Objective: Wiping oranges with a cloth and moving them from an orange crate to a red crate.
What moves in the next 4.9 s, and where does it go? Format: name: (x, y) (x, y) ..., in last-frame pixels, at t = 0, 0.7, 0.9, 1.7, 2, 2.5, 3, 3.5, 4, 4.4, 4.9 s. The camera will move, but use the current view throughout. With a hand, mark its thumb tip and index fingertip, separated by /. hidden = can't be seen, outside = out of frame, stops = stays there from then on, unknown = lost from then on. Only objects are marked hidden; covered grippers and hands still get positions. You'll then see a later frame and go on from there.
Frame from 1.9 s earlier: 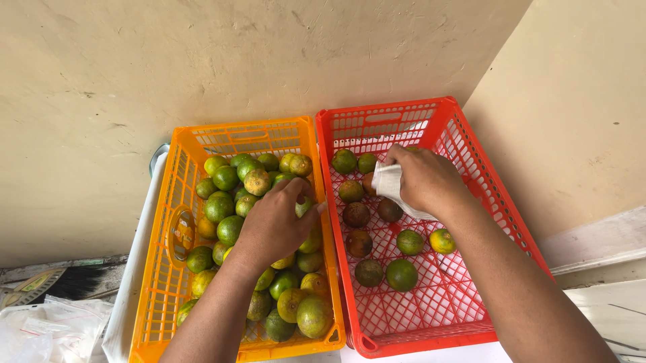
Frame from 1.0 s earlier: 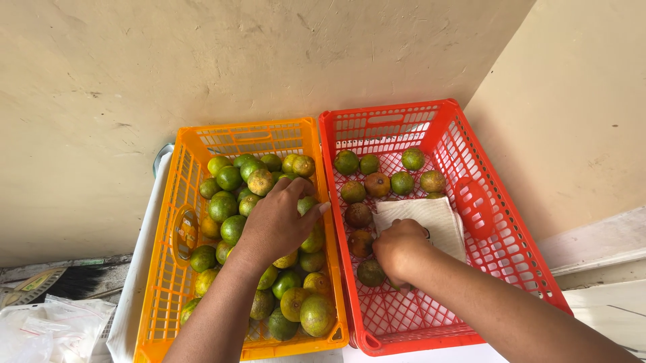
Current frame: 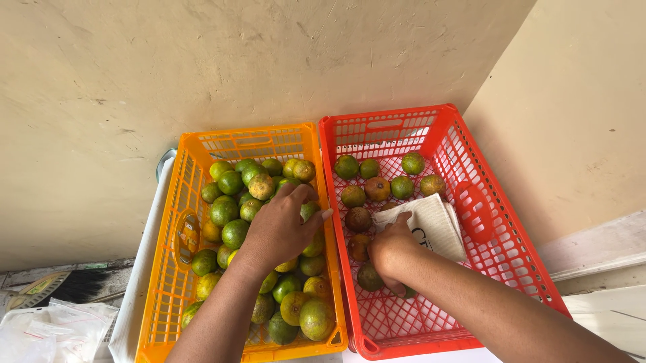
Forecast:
white cloth with black lettering: (426, 228) (393, 224) (381, 218) (352, 219) (350, 216) (356, 222) (343, 218) (343, 221) (341, 219) (344, 224) (339, 220)
green orange: (407, 288) (356, 212) (345, 196) (326, 184) (322, 180) (326, 189) (321, 182) (318, 184) (318, 185) (316, 185) (317, 178)
left hand: (325, 213)/(314, 200) (366, 240)/(351, 191) (359, 216)/(344, 174) (325, 195)/(325, 159) (305, 182)/(325, 172) (316, 186)/(328, 177) (323, 187)/(319, 165) (329, 192)/(320, 161) (301, 180)/(316, 166) (325, 189)/(320, 157) (311, 181)/(318, 160)
right hand: (401, 278)/(391, 257) (364, 215)/(360, 201) (353, 192)/(351, 184) (347, 188)/(334, 160) (342, 194)/(326, 170) (342, 189)/(327, 163) (340, 194)/(327, 165) (339, 193)/(323, 168) (336, 200)/(322, 171) (341, 200)/(328, 169) (336, 202)/(319, 175)

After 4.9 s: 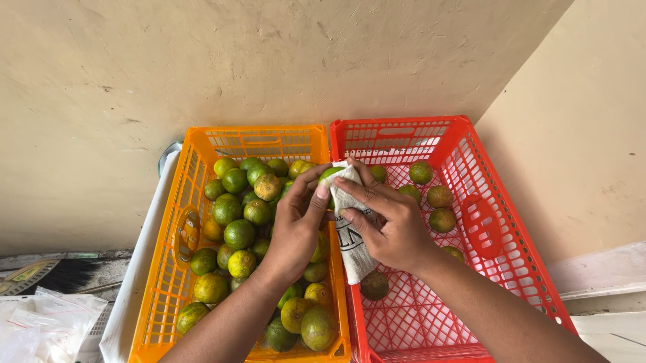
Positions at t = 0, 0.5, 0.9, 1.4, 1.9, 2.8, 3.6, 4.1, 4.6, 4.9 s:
white cloth with black lettering: (351, 228) (354, 230) (356, 230) (357, 230) (361, 224) (352, 230) (361, 232) (368, 229) (373, 232) (353, 232)
green orange: (332, 184) (330, 191) (334, 191) (329, 187) (335, 178) (330, 184) (340, 202) (351, 195) (349, 193) (328, 190)
left hand: (324, 185)/(330, 164) (309, 174)/(337, 172) (326, 185)/(337, 174) (327, 189)/(326, 172) (334, 195)/(331, 171) (310, 184)/(324, 168) (328, 186)/(352, 170) (359, 211)/(345, 185) (339, 196)/(342, 166) (303, 180)/(328, 172)
right hand: (349, 209)/(335, 180) (349, 207)/(338, 180) (350, 207)/(341, 173) (349, 203)/(335, 175) (357, 198)/(347, 167) (348, 206)/(332, 174) (362, 194)/(345, 158) (365, 192)/(347, 157) (377, 179)/(356, 151) (347, 203)/(335, 167)

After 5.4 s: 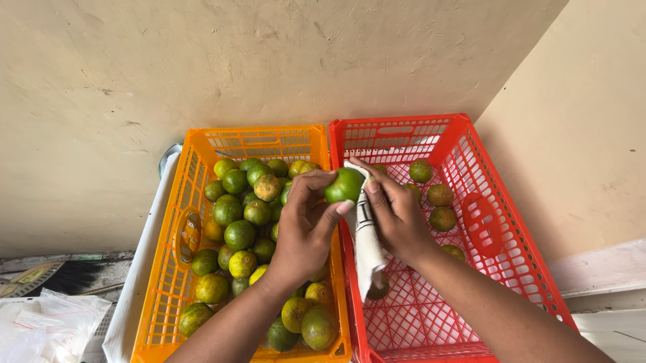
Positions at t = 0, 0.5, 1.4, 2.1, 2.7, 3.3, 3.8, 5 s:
white cloth with black lettering: (365, 230) (369, 233) (368, 233) (352, 226) (364, 231) (372, 234) (378, 235) (356, 224)
green orange: (344, 188) (339, 190) (343, 194) (331, 181) (344, 189) (343, 193) (348, 192) (334, 183)
left hand: (341, 199)/(333, 179) (350, 209)/(341, 169) (352, 207)/(347, 176) (324, 188)/(327, 166) (347, 203)/(339, 175) (338, 194)/(339, 183) (347, 204)/(340, 178) (329, 190)/(333, 176)
right hand: (349, 199)/(343, 157) (369, 190)/(351, 161) (372, 189)/(353, 157) (349, 204)/(342, 175) (370, 183)/(349, 161) (368, 186)/(349, 164) (373, 179)/(351, 158) (354, 197)/(343, 163)

